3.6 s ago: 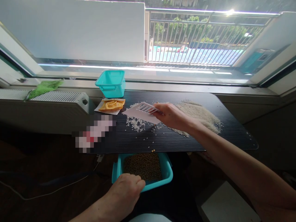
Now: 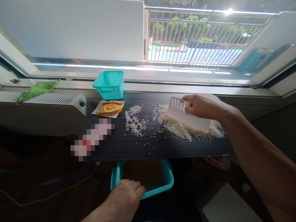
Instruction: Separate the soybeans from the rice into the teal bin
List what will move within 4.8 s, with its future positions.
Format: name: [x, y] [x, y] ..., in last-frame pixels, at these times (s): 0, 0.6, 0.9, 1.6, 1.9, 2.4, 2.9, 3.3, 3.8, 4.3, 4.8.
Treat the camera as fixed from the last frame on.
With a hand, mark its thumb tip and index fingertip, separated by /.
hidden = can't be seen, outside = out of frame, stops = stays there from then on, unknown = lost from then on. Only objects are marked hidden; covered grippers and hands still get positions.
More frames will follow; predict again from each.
white slotted plastic scraper: [188, 115] [187, 110] [184, 109] [179, 110] [176, 113] [176, 116] [175, 118] [163, 135] [156, 132] [152, 134] [159, 150]
teal bin with soybeans: [142, 176] [142, 175] [142, 176] [142, 176] [142, 176] [143, 176] [143, 176] [143, 177] [138, 176] [134, 177] [134, 178]
left hand: [134, 196]/[139, 202] [133, 198]/[139, 201] [134, 198]/[139, 201] [133, 197]/[139, 200] [134, 196]/[139, 200] [135, 196]/[139, 202] [134, 197]/[139, 203] [134, 196]/[139, 202] [127, 197]/[133, 201] [122, 199]/[130, 204] [123, 197]/[128, 204]
right hand: [188, 107]/[181, 102] [186, 104]/[181, 100] [184, 103]/[178, 100] [179, 105]/[170, 98] [177, 107]/[166, 101] [176, 110]/[171, 109] [176, 111]/[171, 111] [170, 132]/[166, 133] [165, 132]/[163, 132] [161, 132]/[157, 132] [171, 147]/[169, 150]

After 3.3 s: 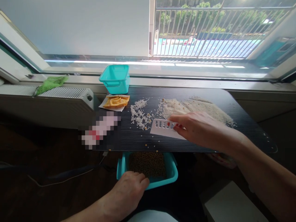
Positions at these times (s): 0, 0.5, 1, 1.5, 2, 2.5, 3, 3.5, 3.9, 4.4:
white slotted plastic scraper: [168, 129] [162, 126] [157, 128] [164, 143] [113, 146] [149, 126] [162, 112] [162, 119] [163, 125] [159, 143]
teal bin with soybeans: [147, 168] [143, 168] [139, 168] [139, 169] [124, 170] [123, 171] [140, 172] stops
left hand: [139, 185]/[144, 191] [132, 185]/[138, 190] [128, 187]/[135, 191] [129, 185]/[134, 192] [112, 193]/[120, 194] [109, 195]/[118, 200] [127, 193]/[134, 199] [129, 189]/[135, 196] stops
right hand: [175, 126]/[172, 127] [171, 125]/[168, 126] [166, 126]/[162, 125] [177, 141]/[174, 144] [127, 141]/[122, 144] [161, 127]/[158, 129] [167, 109]/[164, 108] [170, 114]/[167, 116] [173, 123]/[169, 125] [170, 140]/[168, 143]

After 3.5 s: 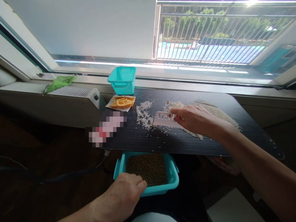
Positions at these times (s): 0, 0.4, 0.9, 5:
white slotted plastic scraper: [169, 120] [170, 127] [166, 144] [188, 103]
right hand: [177, 116]/[173, 118] [180, 125]/[175, 126] [177, 142]/[174, 145] [188, 99]/[180, 98]

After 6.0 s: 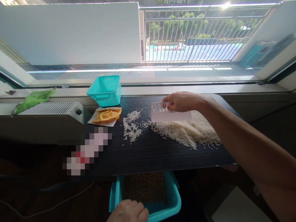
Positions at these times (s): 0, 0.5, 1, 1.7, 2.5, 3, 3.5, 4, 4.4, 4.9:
white slotted plastic scraper: [171, 112] [176, 122] [174, 122] [166, 134] [207, 115] [202, 117] [196, 116] [194, 117] [190, 116] [199, 112]
right hand: [170, 109]/[163, 107] [176, 115]/[169, 116] [173, 116]/[167, 118] [171, 130]/[167, 130] [208, 109]/[201, 106] [203, 111]/[195, 108] [198, 110]/[189, 107] [196, 111]/[188, 108] [191, 112]/[183, 109] [199, 107]/[193, 104]

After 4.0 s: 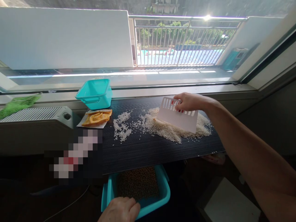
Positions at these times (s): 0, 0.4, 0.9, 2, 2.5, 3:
white slotted plastic scraper: [178, 114] [174, 114] [182, 110] [175, 110] [171, 107] [173, 110]
right hand: [179, 109]/[173, 107] [174, 110]/[168, 108] [181, 106]/[177, 103] [174, 104]/[170, 103] [172, 103]/[166, 100] [174, 106]/[168, 104]

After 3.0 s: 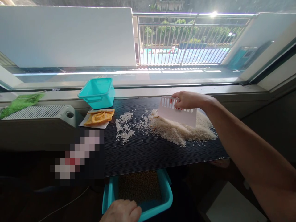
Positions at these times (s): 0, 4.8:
white slotted plastic scraper: [178, 111] [187, 113]
right hand: [178, 107]/[172, 105] [187, 107]/[181, 105]

